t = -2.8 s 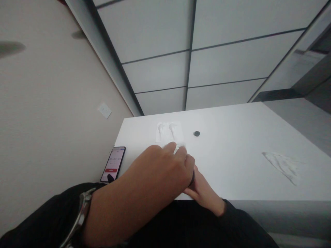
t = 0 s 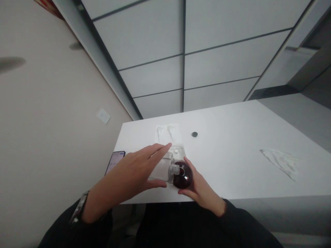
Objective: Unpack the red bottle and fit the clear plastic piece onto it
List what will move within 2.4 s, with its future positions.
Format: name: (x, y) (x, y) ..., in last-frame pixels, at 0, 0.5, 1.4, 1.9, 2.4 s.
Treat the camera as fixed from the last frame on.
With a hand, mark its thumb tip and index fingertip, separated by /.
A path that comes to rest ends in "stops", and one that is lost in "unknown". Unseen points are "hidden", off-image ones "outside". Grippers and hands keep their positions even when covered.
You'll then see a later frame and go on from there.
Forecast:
clear square bottle: (161, 169) (155, 172) (153, 180) (157, 178) (159, 177)
left hand: (163, 184)/(173, 149) (161, 188)/(139, 176) (152, 203)/(144, 166) (157, 205)/(142, 163) (160, 206)/(145, 156)

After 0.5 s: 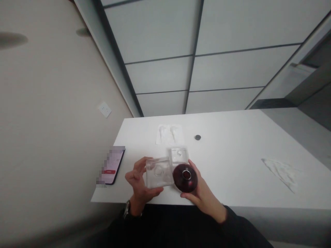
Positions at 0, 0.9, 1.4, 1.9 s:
clear square bottle: (159, 172) (156, 181) (163, 180) (166, 178)
left hand: (164, 189)/(141, 175) (155, 205)/(147, 165) (162, 208)/(147, 161) (166, 210)/(151, 154)

